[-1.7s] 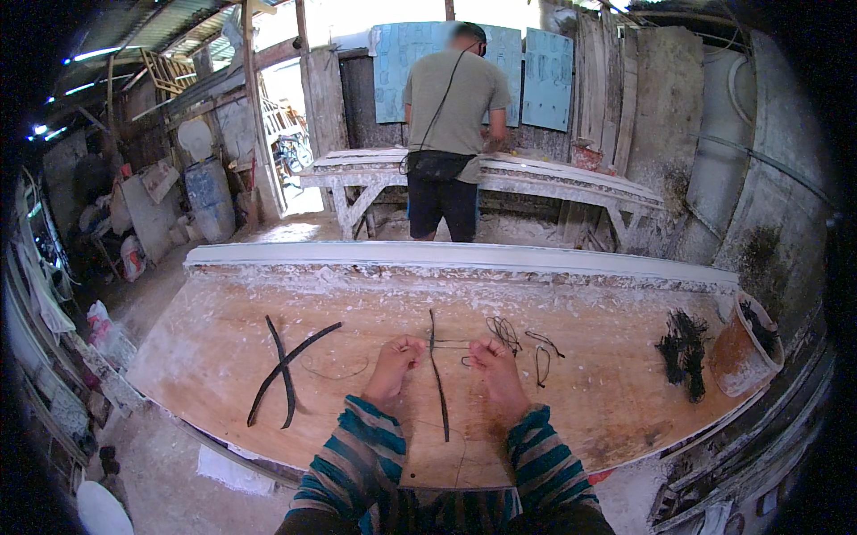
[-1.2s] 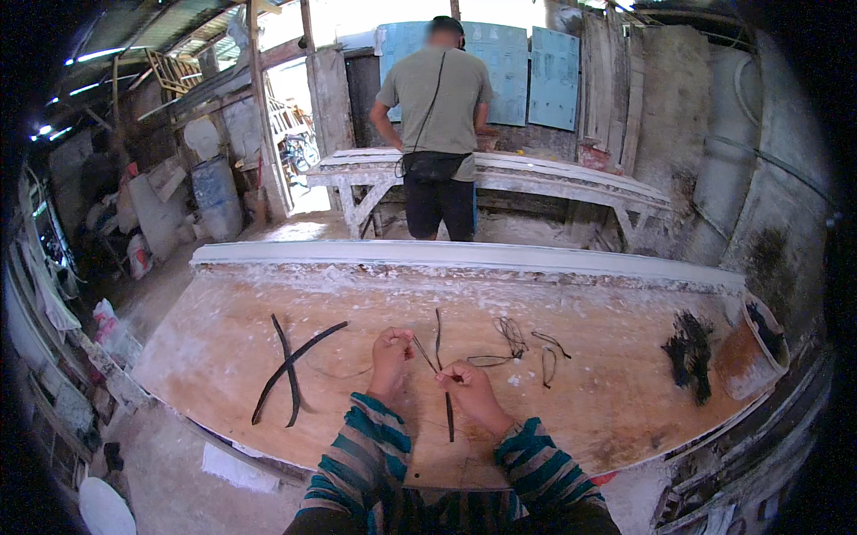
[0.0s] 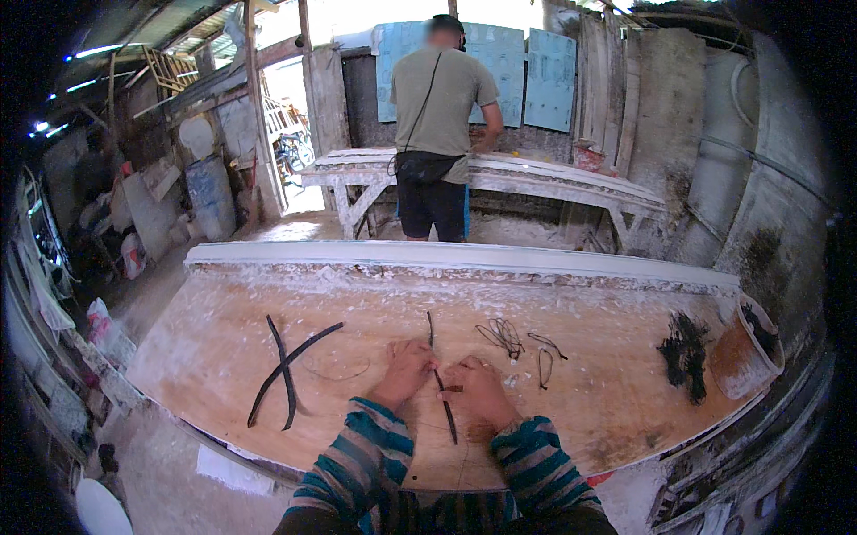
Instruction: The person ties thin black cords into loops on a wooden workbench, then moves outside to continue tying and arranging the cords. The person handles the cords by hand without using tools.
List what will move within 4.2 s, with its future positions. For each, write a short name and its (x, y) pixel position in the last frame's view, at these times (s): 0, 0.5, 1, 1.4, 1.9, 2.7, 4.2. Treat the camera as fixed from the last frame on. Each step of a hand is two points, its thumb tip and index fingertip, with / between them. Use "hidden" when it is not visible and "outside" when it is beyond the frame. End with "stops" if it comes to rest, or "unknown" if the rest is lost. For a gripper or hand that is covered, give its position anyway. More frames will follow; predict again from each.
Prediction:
thin black cord: (438, 379) (438, 375) (445, 348) (448, 348) (458, 333) (452, 299) (453, 343)
left hand: (428, 368)/(433, 366) (417, 361)/(425, 356) (401, 340)/(406, 331) (389, 331)/(393, 323) (401, 338)/(403, 332) (433, 355)/(434, 355) (448, 363)/(451, 371)
right hand: (446, 390)/(450, 378) (452, 381)/(454, 377) (470, 359)/(468, 357) (488, 358)/(486, 364) (530, 326)/(520, 329) (471, 356)/(467, 355) (454, 370)/(459, 365)

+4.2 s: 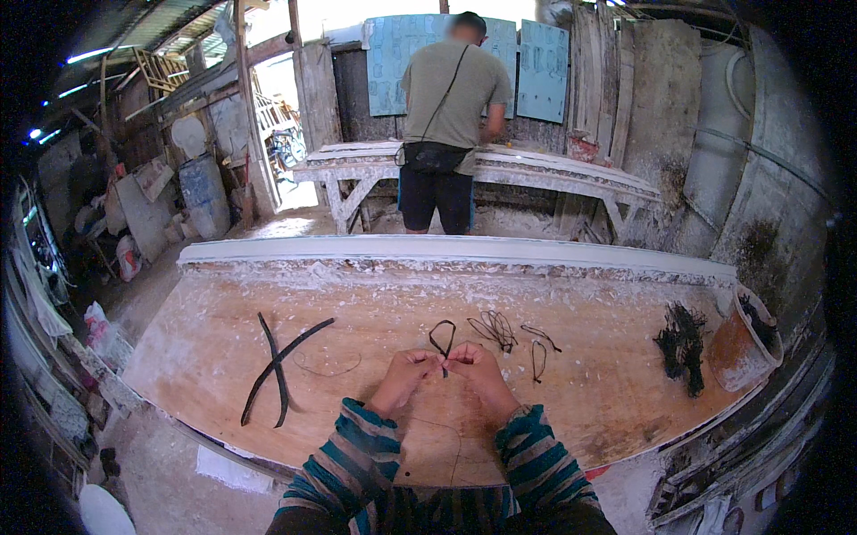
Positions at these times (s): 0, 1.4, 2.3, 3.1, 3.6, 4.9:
thin black cord: (443, 337) (421, 331) (413, 329) (409, 330) (448, 324) (446, 354)
left hand: (439, 357)/(442, 365) (439, 360)/(440, 357) (434, 350)/(438, 355) (433, 350)/(437, 348) stops

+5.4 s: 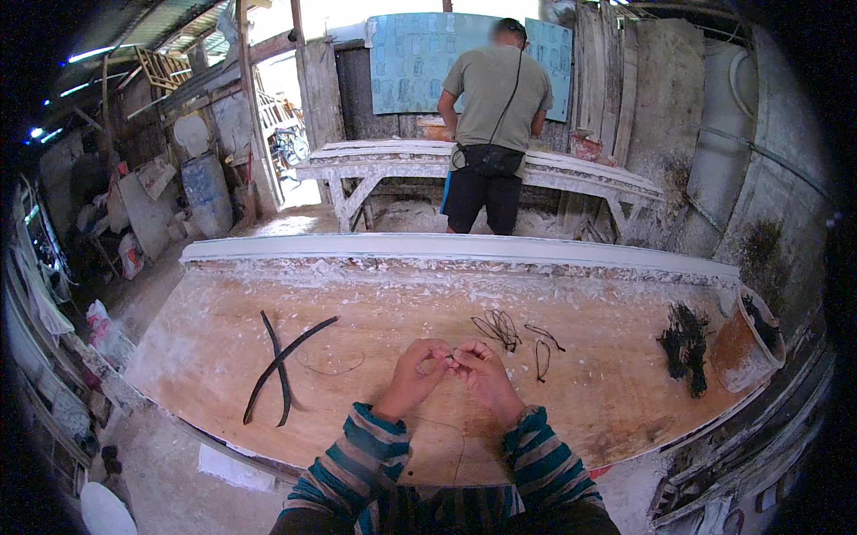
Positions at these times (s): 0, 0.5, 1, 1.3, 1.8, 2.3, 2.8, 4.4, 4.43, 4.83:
thin black cord: (451, 357) (449, 352) (461, 351) (457, 352) (452, 358) (450, 354) (448, 352) (459, 373) (462, 373) (452, 379)
left hand: (446, 361)/(446, 348) (444, 359)/(441, 344) (444, 362)/(436, 332) (442, 362)/(440, 334) (447, 357)/(443, 345) (443, 354)/(444, 348) (443, 357)/(444, 349) (439, 366)/(446, 366) stops

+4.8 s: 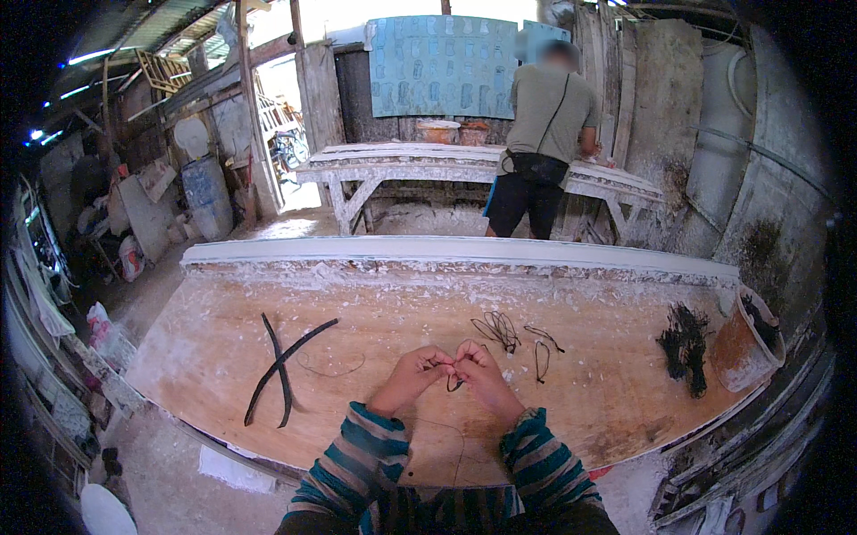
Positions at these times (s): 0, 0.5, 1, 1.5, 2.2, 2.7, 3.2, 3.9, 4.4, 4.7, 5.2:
thin black cord: (453, 380) (454, 375) (449, 374) (455, 352) (431, 344) (438, 349) (474, 364) (421, 354) (421, 366) (448, 356) (468, 357)
left hand: (450, 369)/(452, 366) (447, 365)/(447, 362) (442, 361)/(442, 353) (447, 373)/(449, 342) (420, 342)/(420, 336) (426, 347)/(425, 347) (459, 391)/(463, 389) (409, 337)/(405, 338) (413, 342)/(413, 345) (435, 362)/(435, 362) (454, 379)/(451, 379)
right hand: (455, 364)/(458, 360) (452, 365)/(455, 367) (453, 362)/(452, 357) (459, 352)/(457, 340) (462, 357)/(448, 349) (455, 361)/(453, 352) (479, 347)/(484, 333) (437, 378)/(435, 373) (430, 392)/(429, 384) (454, 360)/(459, 361) (481, 338)/(482, 330)

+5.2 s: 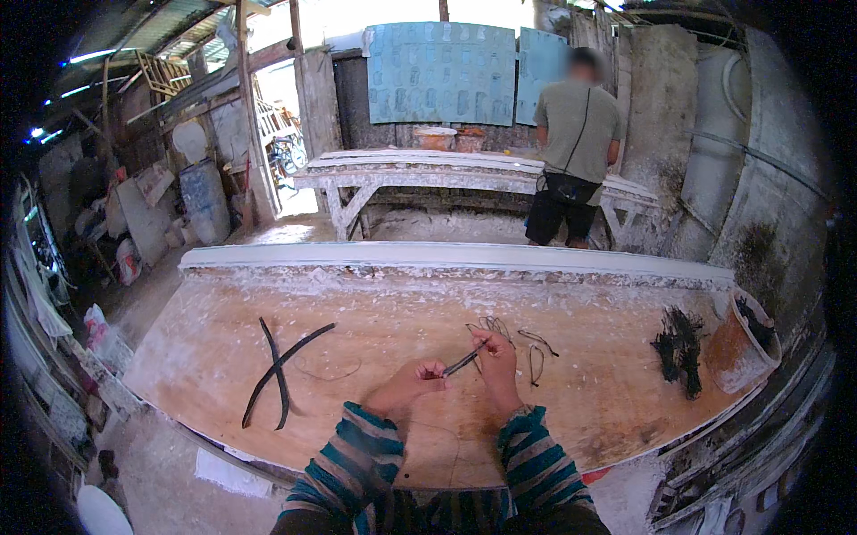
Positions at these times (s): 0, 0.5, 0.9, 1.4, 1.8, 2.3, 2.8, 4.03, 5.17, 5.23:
thin black cord: (462, 361) (409, 364) (416, 371) (467, 372) (460, 352) (403, 370) (423, 362) (411, 366) (464, 368) (463, 368)
left hand: (449, 383)/(445, 382) (405, 341)/(402, 343) (409, 349)/(409, 349) (458, 399)/(458, 398) (444, 370)/(444, 371) (409, 339)/(402, 347) (419, 348)/(403, 356) (409, 340)/(403, 343) (456, 395)/(456, 393) (453, 391)/(454, 390)
right hand: (475, 343)/(476, 335) (423, 393)/(419, 387) (422, 396)/(420, 386) (472, 349)/(475, 349) (478, 342)/(478, 336) (413, 404)/(411, 397) (430, 382)/(433, 377) (420, 395)/(417, 389) (474, 354)/(472, 345) (475, 353)/(472, 344)

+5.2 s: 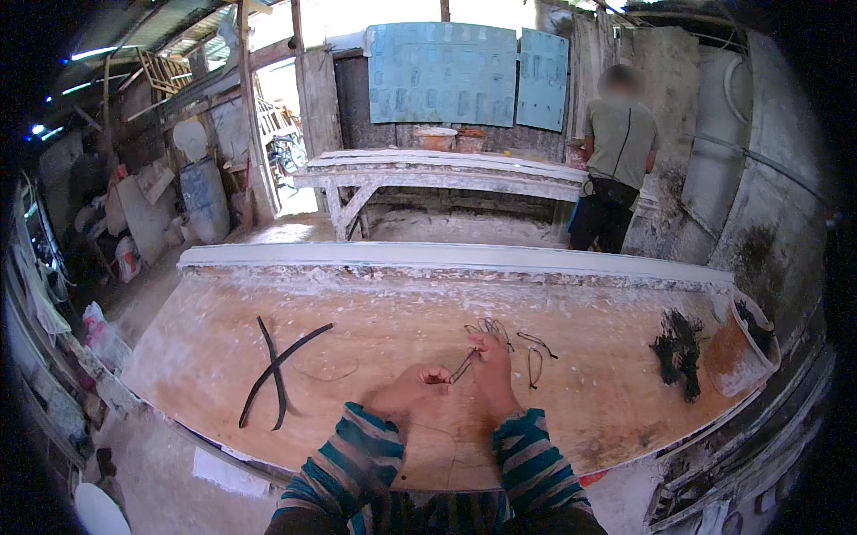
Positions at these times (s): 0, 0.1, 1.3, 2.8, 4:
thin black cord: (462, 365) (461, 365) (427, 364) (438, 342) (465, 314)
left hand: (453, 392)/(454, 390) (451, 389)/(452, 388) (420, 352)/(418, 349) (417, 342)/(418, 343) (403, 340)/(393, 322)
right hand: (473, 351)/(471, 343) (474, 350)/(471, 341) (429, 381)/(432, 378) (463, 349)/(462, 345) (481, 339)/(480, 338)

